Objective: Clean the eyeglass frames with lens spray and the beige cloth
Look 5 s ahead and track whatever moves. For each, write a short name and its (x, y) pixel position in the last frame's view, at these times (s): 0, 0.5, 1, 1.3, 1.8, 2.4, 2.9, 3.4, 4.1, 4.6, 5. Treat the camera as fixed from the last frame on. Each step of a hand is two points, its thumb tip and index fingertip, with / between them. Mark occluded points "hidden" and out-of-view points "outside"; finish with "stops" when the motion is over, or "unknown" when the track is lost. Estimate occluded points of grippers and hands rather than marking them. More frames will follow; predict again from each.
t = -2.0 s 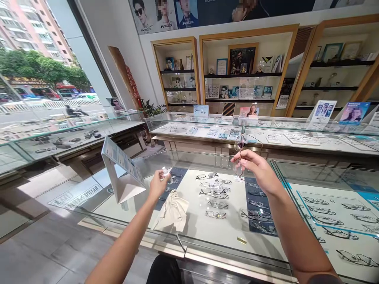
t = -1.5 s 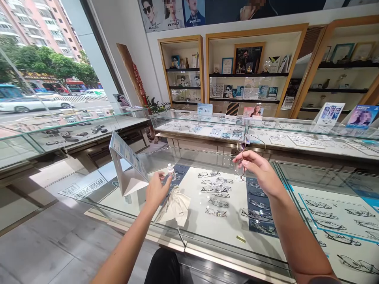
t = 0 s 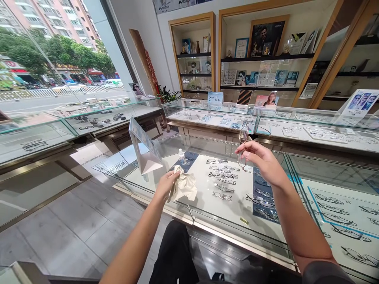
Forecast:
beige cleaning cloth: (184, 185) (193, 173) (231, 152) (241, 142) (241, 138) (242, 140) (242, 137) (241, 136) (238, 138) (236, 139) (239, 138)
thin metal-framed eyeglasses: (243, 147) (247, 144) (260, 137) (260, 133) (254, 130) (248, 134) (247, 134) (245, 132) (243, 132) (241, 138) (241, 133)
left hand: (181, 171)/(180, 173) (202, 154)/(199, 159) (240, 127)/(231, 138) (246, 122)/(244, 128) (241, 123)/(235, 130) (244, 129)/(242, 131) (247, 128)/(247, 133) (243, 125)/(255, 131) (250, 133)/(245, 134) (244, 129)/(241, 134) (246, 129)/(247, 127)
right hand: (242, 153)/(239, 152) (247, 151)/(242, 151) (259, 146)/(253, 145) (258, 139)/(253, 140) (253, 136)/(248, 143) (249, 137)/(245, 145) (246, 139)/(243, 146) (248, 138)/(243, 145) (245, 140)/(241, 147) (241, 144)/(236, 150) (246, 139)/(242, 146)

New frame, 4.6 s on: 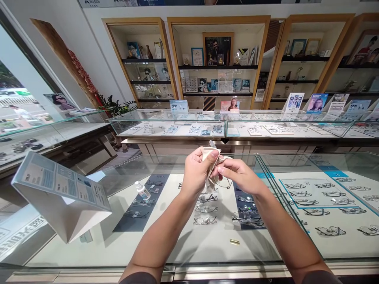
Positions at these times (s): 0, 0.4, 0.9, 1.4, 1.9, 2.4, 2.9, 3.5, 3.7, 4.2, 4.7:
beige cleaning cloth: (211, 163) (215, 163) (211, 163) (212, 166) (212, 169) (214, 162) (217, 165) (222, 166) (219, 164) (215, 164) (215, 164)
thin metal-framed eyeglasses: (217, 162) (216, 157) (215, 158) (218, 156) (216, 156) (218, 157) (226, 145) (236, 142) (235, 141) (229, 148) (228, 148)
left hand: (218, 152)/(216, 156) (220, 154)/(220, 147) (220, 152)/(212, 155) (219, 158)/(218, 152) (214, 149)/(215, 158) (223, 154)/(216, 157) (212, 143)/(220, 147) (217, 148)/(225, 152) (212, 145)/(220, 147) (209, 144)/(214, 145) (210, 144)/(216, 146)
right hand: (218, 170)/(213, 177) (223, 162)/(220, 170) (217, 168)/(213, 176) (227, 162)/(224, 173) (222, 166)/(221, 177) (220, 167)/(218, 178) (230, 153)/(226, 162) (241, 146)/(236, 152) (239, 147)/(236, 153) (235, 148)/(233, 156) (234, 150)/(233, 158)

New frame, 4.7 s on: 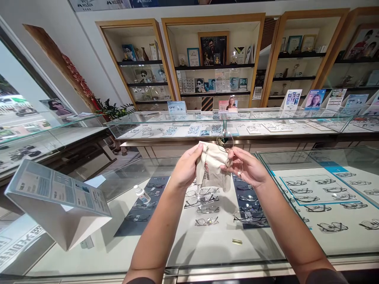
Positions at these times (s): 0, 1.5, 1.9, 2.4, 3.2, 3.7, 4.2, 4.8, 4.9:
beige cleaning cloth: (213, 165) (225, 164) (222, 170) (221, 168) (226, 168) (230, 163) (228, 169) (229, 164) (229, 165)
thin metal-framed eyeglasses: (226, 148) (233, 144) (231, 144) (230, 146) (229, 144) (234, 142) stops
left hand: (207, 145)/(214, 147) (225, 158)/(221, 155) (226, 157)/(220, 159) (226, 157)/(219, 158) (231, 160)/(229, 159) (230, 156)/(235, 156) (233, 159)/(229, 156) (236, 161)/(230, 155) (236, 162)/(234, 154)
right hand: (232, 150)/(231, 158) (239, 144)/(235, 149) (235, 148)/(229, 154) (235, 149)/(228, 155) (231, 150)/(225, 156) (239, 145)/(233, 148) (234, 148)/(228, 153) stops

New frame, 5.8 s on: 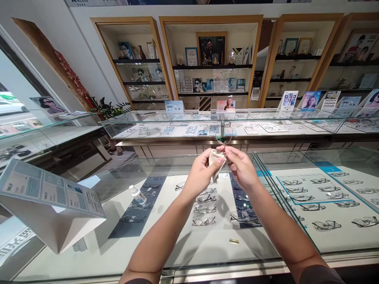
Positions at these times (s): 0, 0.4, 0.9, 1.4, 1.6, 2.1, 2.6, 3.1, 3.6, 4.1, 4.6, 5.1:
beige cleaning cloth: (216, 162) (216, 160) (217, 159) (218, 159) (218, 159) (215, 162) (218, 160) (219, 162) (214, 165) (221, 162) (222, 159) (225, 175)
left hand: (225, 158)/(223, 159) (224, 156)/(220, 158) (220, 154)/(217, 158) (222, 154)/(220, 155) (224, 154)/(221, 154) (218, 150)/(218, 154) (222, 158)/(222, 157) (217, 151)/(221, 154) (223, 154)/(221, 156) (226, 161)/(224, 155) (210, 148)/(217, 157) (218, 170)/(209, 141)
right hand: (225, 150)/(217, 149) (222, 161)/(216, 147) (228, 169)/(221, 149) (224, 161)/(227, 152) (222, 161)/(219, 152) (219, 166)/(211, 147) (219, 161)/(215, 146) (218, 163)/(213, 148) (218, 163)/(212, 150) (221, 164)/(215, 148) (227, 160)/(226, 140) (231, 165)/(221, 151)

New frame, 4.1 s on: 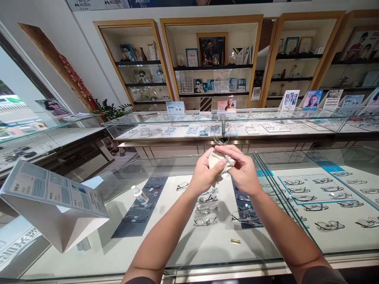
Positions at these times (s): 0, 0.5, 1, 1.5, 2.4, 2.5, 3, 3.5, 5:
beige cleaning cloth: (220, 162) (221, 158) (224, 173) (224, 173) (229, 166) (234, 165) (233, 175) stops
thin metal-framed eyeglasses: (221, 144) (227, 144) (221, 149) (220, 150) (206, 143) (205, 143) (203, 142) (198, 144) (220, 149)
left hand: (226, 161)/(225, 155) (211, 148)/(218, 157) (219, 170)/(210, 141) (232, 180)/(212, 136) (224, 169)/(188, 128) (224, 168)/(188, 128) (222, 161)/(186, 131) (221, 157)/(178, 145) (192, 165)/(195, 142)
right hand: (222, 164)/(216, 148) (227, 160)/(226, 140) (232, 165)/(222, 151) (235, 169)/(220, 158) (237, 162)/(228, 154) (236, 164)/(228, 156) (238, 154)/(233, 145) (229, 162)/(224, 153) (251, 148)/(248, 149)

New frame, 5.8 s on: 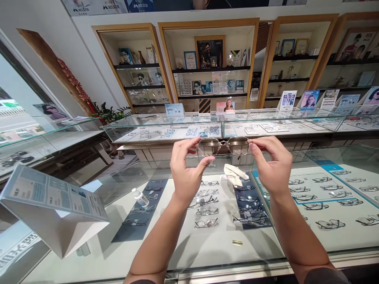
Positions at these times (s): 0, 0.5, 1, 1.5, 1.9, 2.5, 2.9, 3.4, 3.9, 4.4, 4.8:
left hand: (214, 156)/(201, 138) (211, 154)/(198, 141) (212, 153)/(195, 141) (214, 155)/(198, 141) (212, 152)/(199, 138) (212, 152)/(197, 138) (212, 153)/(195, 140) (213, 154)/(195, 141) (210, 152)/(194, 139) (211, 153)/(194, 140) (215, 158)/(195, 145)
right hand: (253, 145)/(248, 143) (248, 150)/(249, 143) (236, 154)/(242, 140) (237, 153)/(242, 140) (238, 152)/(247, 138) (239, 153)/(246, 138) (249, 145)/(248, 135) (251, 145)/(248, 141) (251, 148)/(249, 144) (249, 148)/(250, 144) (250, 145)/(249, 142)

